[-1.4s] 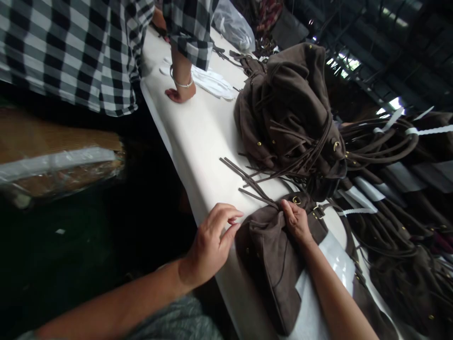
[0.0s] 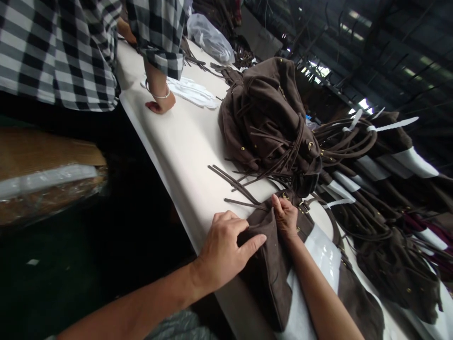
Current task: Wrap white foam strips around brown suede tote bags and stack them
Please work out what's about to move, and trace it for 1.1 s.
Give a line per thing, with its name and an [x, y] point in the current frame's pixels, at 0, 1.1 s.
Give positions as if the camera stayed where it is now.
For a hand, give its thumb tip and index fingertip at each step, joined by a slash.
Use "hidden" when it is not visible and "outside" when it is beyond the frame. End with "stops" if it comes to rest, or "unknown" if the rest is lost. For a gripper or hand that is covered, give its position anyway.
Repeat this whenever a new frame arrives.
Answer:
brown suede tote bag with white foam band: [308, 269] [315, 287]
left hand: [261, 237]/[246, 242] [242, 237]/[242, 217]
right hand: [274, 197]/[278, 213] [262, 192]/[263, 198]

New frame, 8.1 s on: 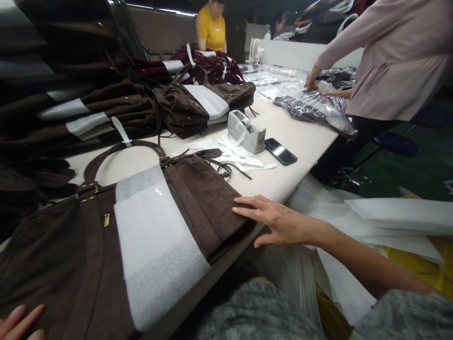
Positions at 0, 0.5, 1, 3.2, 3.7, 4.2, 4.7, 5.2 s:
brown suede tote bag with white foam band: [138, 241] [137, 231] [139, 238] [163, 214] [147, 247] [170, 251] [160, 261] [158, 255]
right hand: [256, 238]/[234, 211] [242, 213]/[231, 205] [241, 206]/[234, 209] unknown

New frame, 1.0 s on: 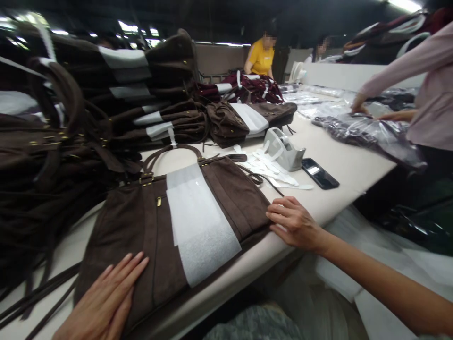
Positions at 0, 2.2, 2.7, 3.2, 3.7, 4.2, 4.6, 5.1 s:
brown suede tote bag with white foam band: [185, 225] [212, 209] [197, 234] [205, 244] [210, 248] [199, 245] [206, 242] [205, 250]
left hand: [128, 296]/[143, 263] [308, 102]/[288, 109] [281, 223]/[277, 207] [98, 270]/[122, 272] [117, 268]/[103, 249] [82, 311]/[97, 301] [114, 263]/[116, 258] [101, 238]/[104, 248]

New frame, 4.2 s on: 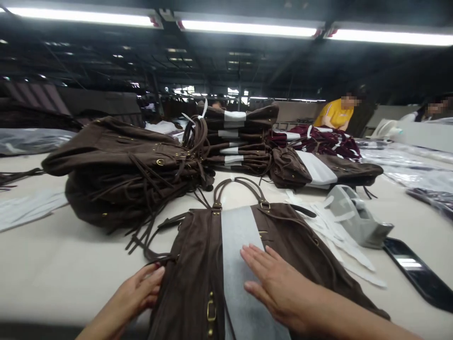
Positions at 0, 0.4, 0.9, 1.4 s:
brown suede tote bag with white foam band: [244, 269] [247, 271] [245, 278] [248, 267]
left hand: [168, 268]/[169, 268] [189, 246]/[186, 244] [194, 224]/[189, 232] [232, 213]/[227, 219]
right hand: [241, 284]/[235, 251] [237, 225]/[238, 210] [252, 209]/[255, 220] [252, 208]/[253, 215]

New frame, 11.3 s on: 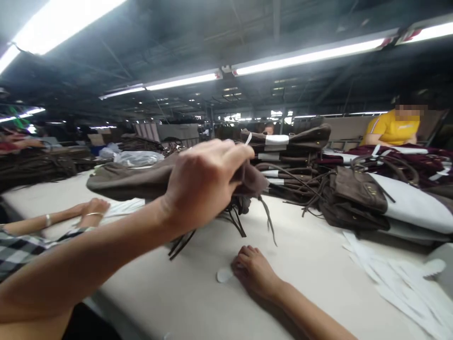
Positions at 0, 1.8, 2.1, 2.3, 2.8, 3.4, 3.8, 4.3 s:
brown suede tote bag with tassels: [170, 177] [253, 292] [263, 317] [261, 319] [260, 329] [275, 337] [278, 294] [269, 278]
left hand: [238, 172]/[250, 160] outside outside outside outside outside outside/[195, 339] [204, 258]/[205, 253]

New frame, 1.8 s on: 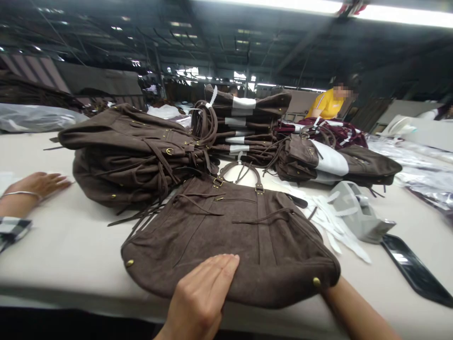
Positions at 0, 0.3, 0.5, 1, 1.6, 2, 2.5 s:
brown suede tote bag with tassels: [230, 236] [236, 251] [235, 253] [235, 259] [245, 260] [248, 232] [240, 225]
left hand: [212, 286]/[242, 263] [255, 307]/[267, 291] [255, 313]/[266, 302] [207, 338]/[217, 284] [177, 337]/[177, 288] [179, 297]/[182, 283] [178, 222]/[179, 219]

